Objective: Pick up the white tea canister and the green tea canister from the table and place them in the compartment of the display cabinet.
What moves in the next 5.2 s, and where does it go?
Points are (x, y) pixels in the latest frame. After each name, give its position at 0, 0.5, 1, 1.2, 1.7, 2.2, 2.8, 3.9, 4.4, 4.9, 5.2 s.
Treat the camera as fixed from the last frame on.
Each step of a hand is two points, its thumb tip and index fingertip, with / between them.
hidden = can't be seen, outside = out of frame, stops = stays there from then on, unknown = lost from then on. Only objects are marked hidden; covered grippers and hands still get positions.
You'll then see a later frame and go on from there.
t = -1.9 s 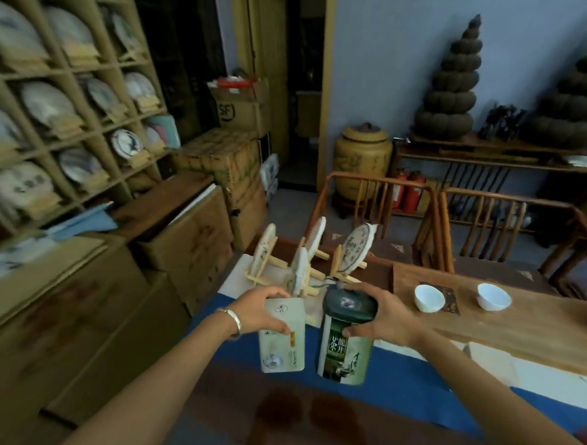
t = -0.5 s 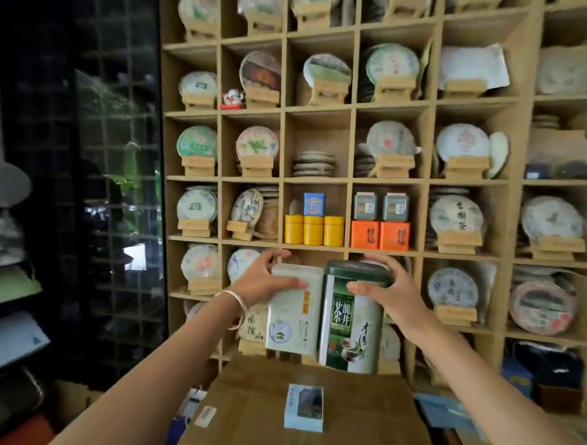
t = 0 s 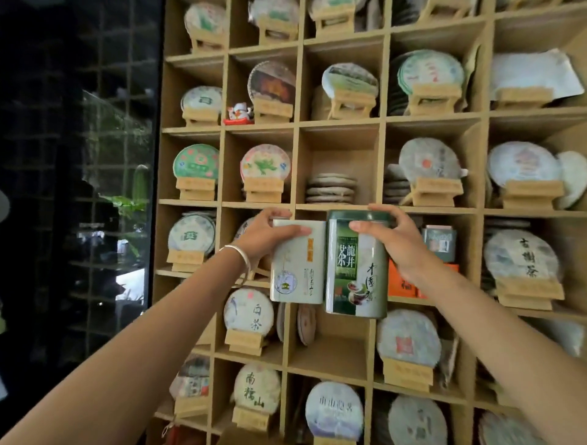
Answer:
pale white tea tin with orange label: (298, 262) (280, 218) (272, 221) (271, 223) (279, 224) (314, 207) (344, 172) (342, 184) stops
green tea canister: (357, 264) (338, 191) (320, 173) (316, 179) (315, 181) (309, 179) stops
left hand: (309, 232)/(292, 216) (285, 195)/(280, 187) (275, 201)/(272, 192) (275, 204)/(272, 194) (283, 205)/(281, 196) (318, 186)/(315, 179) (331, 180)/(326, 177) (334, 197)/(329, 197) (333, 198)/(328, 200) (322, 204)/(324, 193) (323, 207)/(326, 195)
right hand: (352, 227)/(365, 207) (334, 165)/(344, 161) (316, 153)/(326, 148) (311, 161)/(321, 154) (314, 157)/(332, 151) (325, 196)/(329, 198) (346, 172)/(356, 169) (344, 197)/(353, 188) (345, 202)/(353, 192) stops

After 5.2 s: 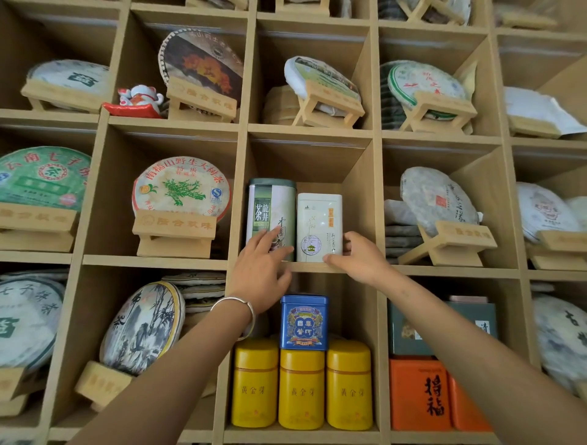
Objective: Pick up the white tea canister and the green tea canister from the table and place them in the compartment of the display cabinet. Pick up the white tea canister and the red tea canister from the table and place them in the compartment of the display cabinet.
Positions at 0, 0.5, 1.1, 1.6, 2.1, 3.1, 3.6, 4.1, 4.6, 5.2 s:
left hand: (287, 267)/(291, 245) (290, 273)/(293, 241) (292, 282)/(297, 248) (295, 283)/(299, 251) (293, 283)/(296, 248) (470, 395)/(464, 351) unknown
right hand: (323, 258)/(334, 242) (323, 258)/(334, 242) (323, 257)/(333, 243) (322, 257)/(333, 243) (326, 250)/(344, 229) (513, 381)/(517, 338) unknown

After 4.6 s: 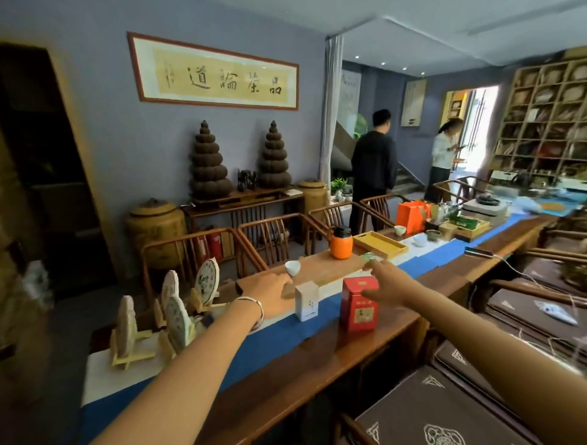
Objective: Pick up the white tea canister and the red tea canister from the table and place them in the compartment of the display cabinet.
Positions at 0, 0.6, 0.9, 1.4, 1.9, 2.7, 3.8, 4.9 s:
small white tea tin with beige lid: (306, 301) (306, 301) (306, 301) (307, 300) (310, 295) (208, 255) hidden hidden
red tea canister: (360, 304) (360, 304) (360, 304) (363, 302) (359, 296) (267, 241) hidden hidden
left hand: (293, 296)/(292, 284) (314, 296)/(303, 278) (313, 305)/(296, 281) (310, 311)/(303, 293) (311, 303)/(306, 291) (212, 262)/(196, 252) unknown
right hand: (360, 291)/(361, 269) (365, 291)/(369, 268) (367, 293)/(379, 276) (362, 299)/(366, 292) (356, 291)/(361, 282) (271, 225)/(269, 213) unknown

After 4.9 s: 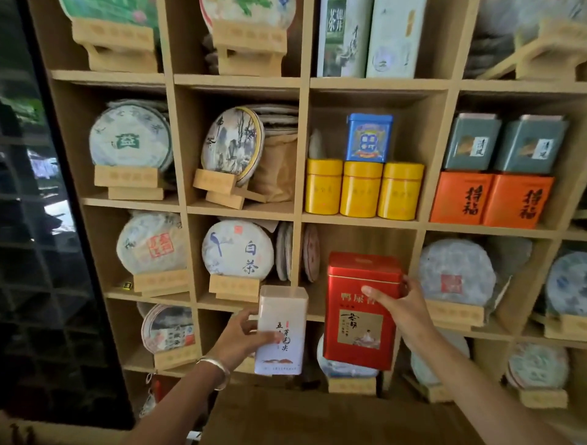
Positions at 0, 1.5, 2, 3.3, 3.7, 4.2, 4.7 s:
small white tea tin with beige lid: (281, 330) (279, 321) (289, 318) (381, 293) (380, 292) (376, 292) (370, 289)
red tea canister: (362, 311) (327, 272) stops
left hand: (284, 339)/(269, 311) (277, 330)/(270, 307) (288, 326)/(278, 307) (367, 301)/(363, 286) (363, 318)/(359, 290) (359, 330)/(357, 306) (357, 330)/(349, 307)
right hand: (363, 291)/(386, 273) (326, 262)/(347, 250) (339, 267)/(362, 252) (382, 307)/(385, 290) (384, 306)/(395, 292) (382, 324)/(386, 310) (378, 322)/(380, 310)

